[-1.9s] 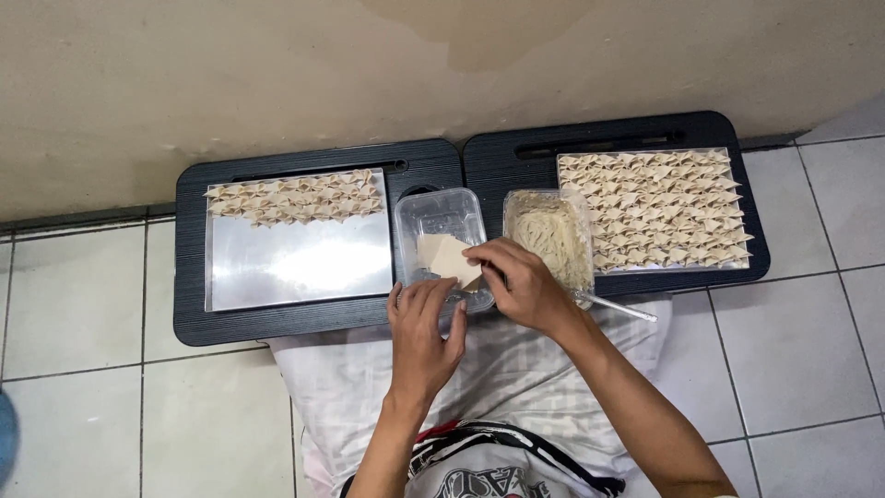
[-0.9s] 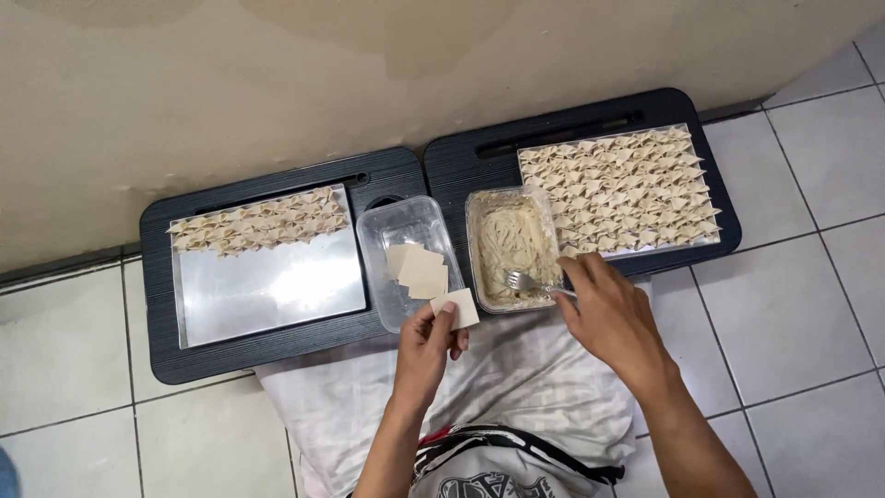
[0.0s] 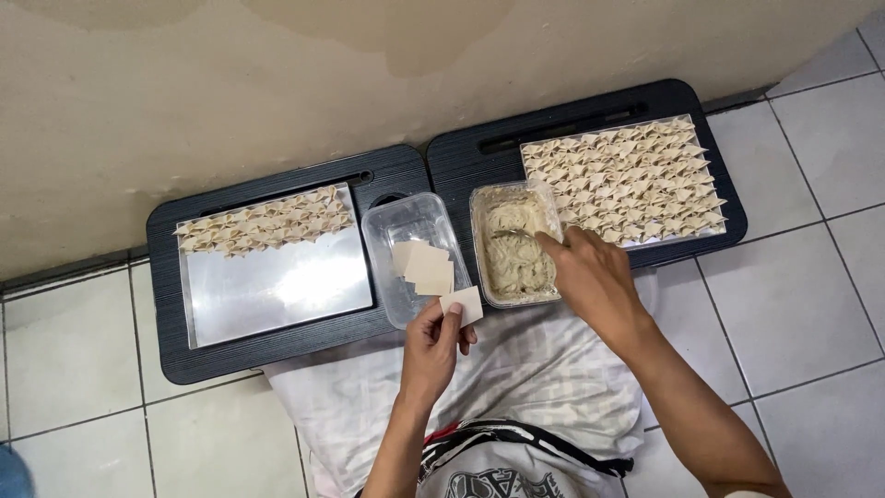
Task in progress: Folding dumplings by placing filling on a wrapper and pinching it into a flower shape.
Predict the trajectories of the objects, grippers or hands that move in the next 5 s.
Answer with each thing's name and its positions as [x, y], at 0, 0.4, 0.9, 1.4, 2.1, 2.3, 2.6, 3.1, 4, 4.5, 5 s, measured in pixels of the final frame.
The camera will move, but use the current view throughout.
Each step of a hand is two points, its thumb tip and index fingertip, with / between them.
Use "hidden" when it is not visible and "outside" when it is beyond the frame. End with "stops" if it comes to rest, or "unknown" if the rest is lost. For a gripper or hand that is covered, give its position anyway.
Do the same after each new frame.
metal fork: [549, 241] [567, 252] [578, 224] [577, 225] [543, 280] [531, 290] [527, 291] [526, 290] [528, 304] [531, 294] [528, 293]
left hand: [455, 306]/[474, 320] [454, 306]/[474, 316] [457, 305]/[477, 314] [459, 305]/[475, 310] [445, 296]/[461, 302] [441, 300]/[461, 301] [437, 302]/[458, 300] [432, 305]/[456, 304] [447, 306]/[464, 320] [445, 306]/[467, 318] [446, 305]/[466, 312]
right hand: [568, 256]/[541, 243] [579, 272]/[555, 256] [576, 229]/[572, 230] [573, 229]/[566, 225] [571, 283]/[553, 275] [558, 294]/[538, 287] [555, 292]/[537, 289] [565, 291]/[537, 291] [590, 318]/[542, 297] [587, 310]/[544, 289] [588, 313]/[548, 287]

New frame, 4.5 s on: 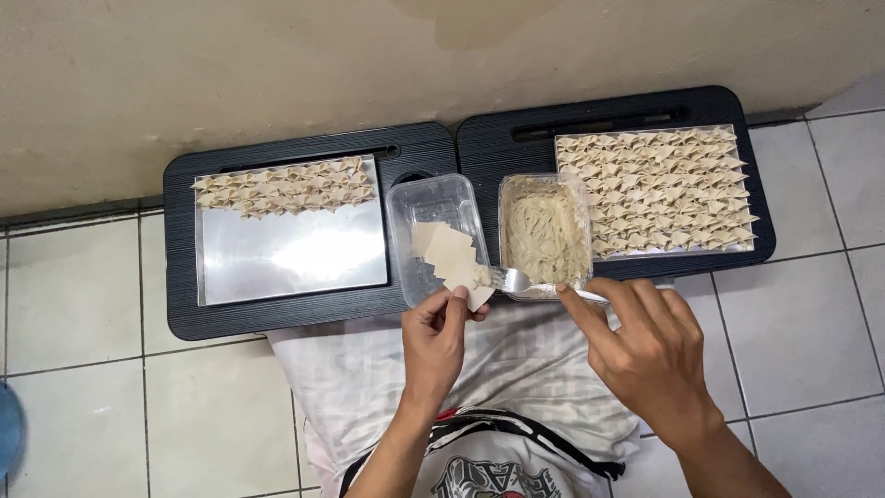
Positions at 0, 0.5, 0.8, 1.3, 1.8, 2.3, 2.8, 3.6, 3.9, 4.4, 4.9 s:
right hand: [610, 312]/[568, 286] [608, 316]/[572, 284] [607, 323]/[558, 283] [618, 320]/[567, 279] [618, 327]/[567, 294] [618, 314]/[580, 285] [610, 321]/[570, 291] [626, 328]/[577, 291] [623, 324]/[571, 299] [617, 314]/[575, 290] [621, 326]/[576, 288]

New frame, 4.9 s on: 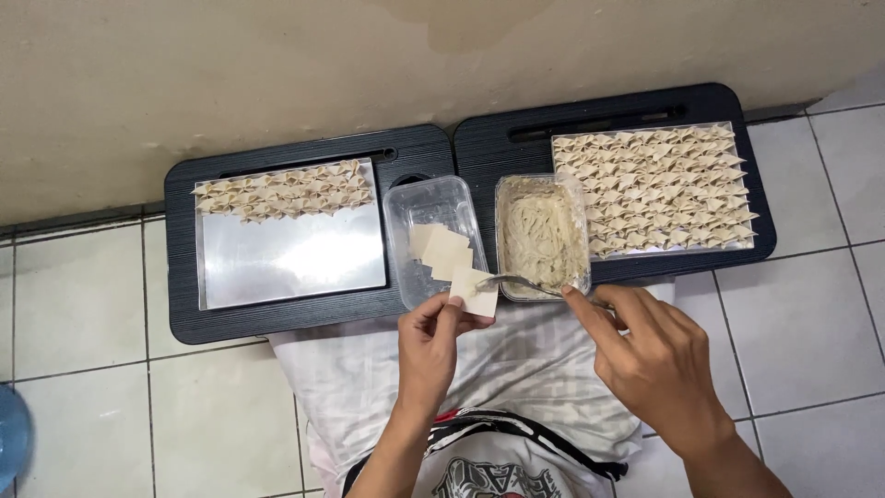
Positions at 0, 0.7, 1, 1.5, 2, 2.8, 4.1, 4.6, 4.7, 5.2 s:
square dumpling wrapper: [474, 292] [469, 290] [471, 288] [472, 292] [475, 290] [455, 282] [474, 299] stops
metal fork: [552, 290] [553, 290] [559, 297] [556, 305] [562, 296] [584, 271] [580, 282] stops
left hand: [457, 302]/[473, 317] [453, 300]/[472, 320] [467, 305]/[482, 298] [462, 300]/[478, 304] [460, 298]/[481, 300] [440, 290]/[462, 283] [462, 303]/[483, 299] [483, 307]/[489, 300] stops
right hand: [618, 326]/[572, 288] [626, 325]/[572, 288] [631, 332]/[578, 295] [620, 326]/[576, 305] [617, 316]/[579, 291] [632, 295]/[603, 265] [489, 305]/[492, 307] [489, 294]/[493, 298] [489, 291]/[492, 294] [489, 288]/[489, 287]

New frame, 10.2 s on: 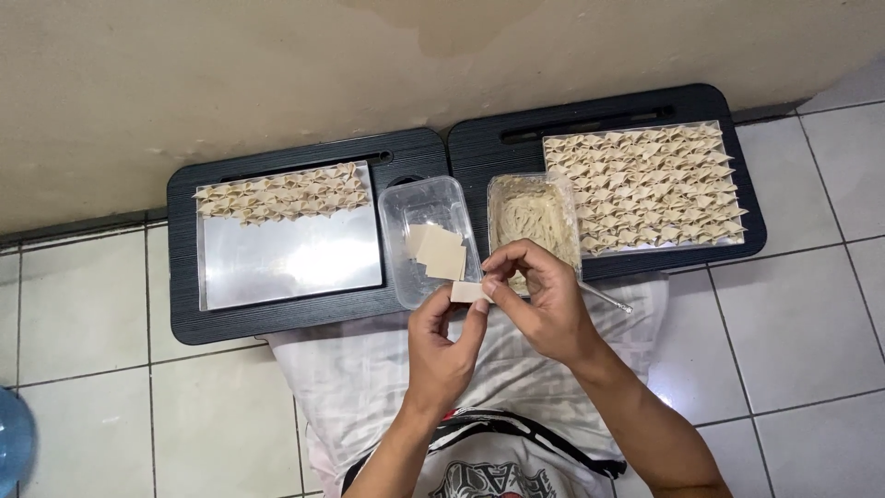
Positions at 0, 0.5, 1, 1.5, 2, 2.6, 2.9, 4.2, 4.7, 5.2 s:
square dumpling wrapper: [470, 292] [470, 294] [477, 290] [481, 296] [487, 304] [488, 313] [496, 324] [494, 309] [483, 302] [474, 294]
left hand: [485, 307]/[490, 294] [490, 299]/[491, 305] [481, 309]/[457, 280] [476, 318]/[470, 305] [485, 326]/[483, 314] [487, 335]/[491, 318] [488, 341]/[488, 330] [485, 333]/[466, 314] [489, 322]/[482, 313] [476, 314]/[465, 306]
right hand: [489, 289]/[485, 272] [486, 288]/[485, 272] [496, 289]/[494, 272] [497, 289]/[491, 271] [502, 295]/[498, 276] [506, 306]/[501, 285] [509, 319]/[501, 300] [505, 312]/[505, 298] [499, 309]/[496, 294] [497, 302]/[507, 283]

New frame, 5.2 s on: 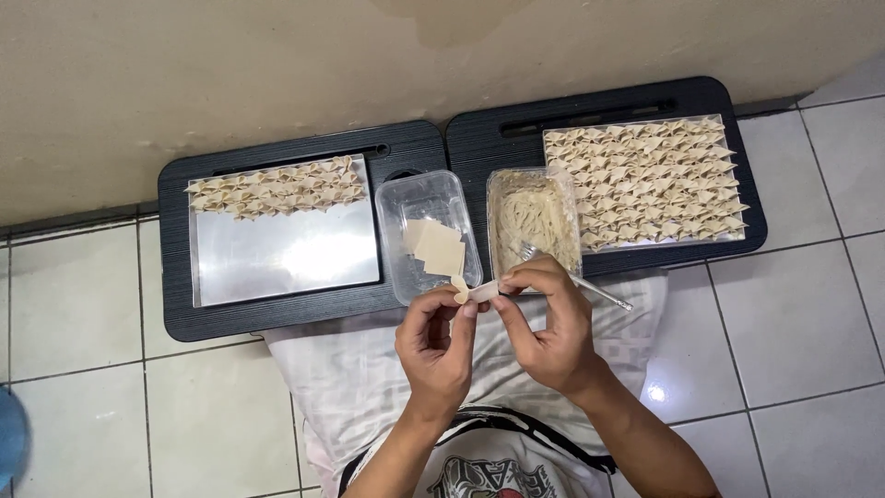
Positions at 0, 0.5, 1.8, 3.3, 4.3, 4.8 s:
square dumpling wrapper: [474, 290] [471, 290] [463, 290] [459, 292] [461, 306] [461, 309]
left hand: [476, 311]/[464, 303] [473, 309]/[461, 301] [466, 307]/[455, 298] [460, 304]/[450, 304] [468, 316]/[452, 319] [462, 317]/[450, 320]
right hand: [497, 299]/[507, 280] [494, 305]/[500, 276] [480, 311]/[476, 302] [481, 300]/[469, 282] [487, 308]/[467, 305] [482, 309]/[469, 303]

